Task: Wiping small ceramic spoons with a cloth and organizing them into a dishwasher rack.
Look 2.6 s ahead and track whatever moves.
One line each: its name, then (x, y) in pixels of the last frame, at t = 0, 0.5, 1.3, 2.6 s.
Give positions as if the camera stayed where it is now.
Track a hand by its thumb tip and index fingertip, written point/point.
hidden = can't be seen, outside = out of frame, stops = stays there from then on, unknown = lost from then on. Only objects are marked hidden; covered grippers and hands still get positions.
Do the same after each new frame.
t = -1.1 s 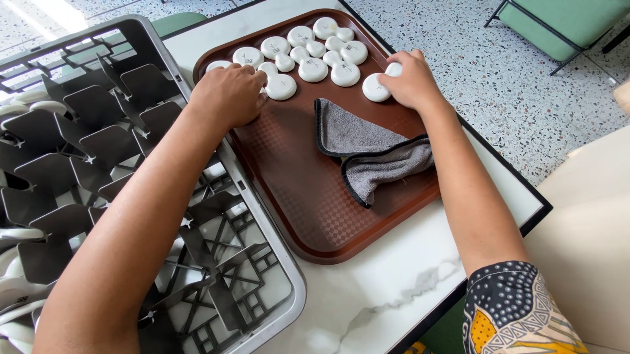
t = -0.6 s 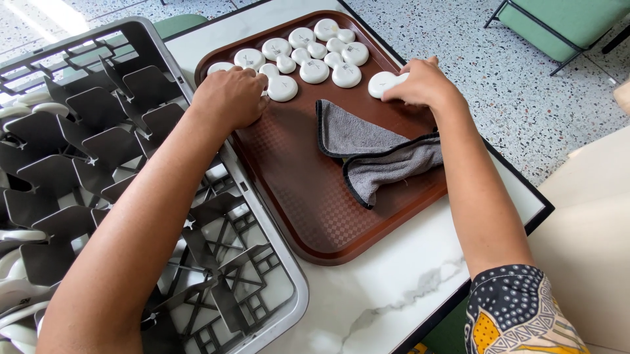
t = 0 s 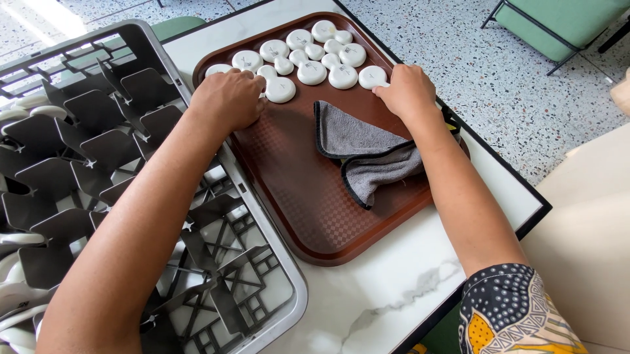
left hand: (265, 101)/(251, 93) (265, 101)/(252, 93) (264, 102)/(251, 93) (250, 99)/(257, 98)
right hand: (374, 90)/(395, 86) (368, 86)/(382, 79) (344, 97)/(337, 82) (325, 103)/(318, 78)

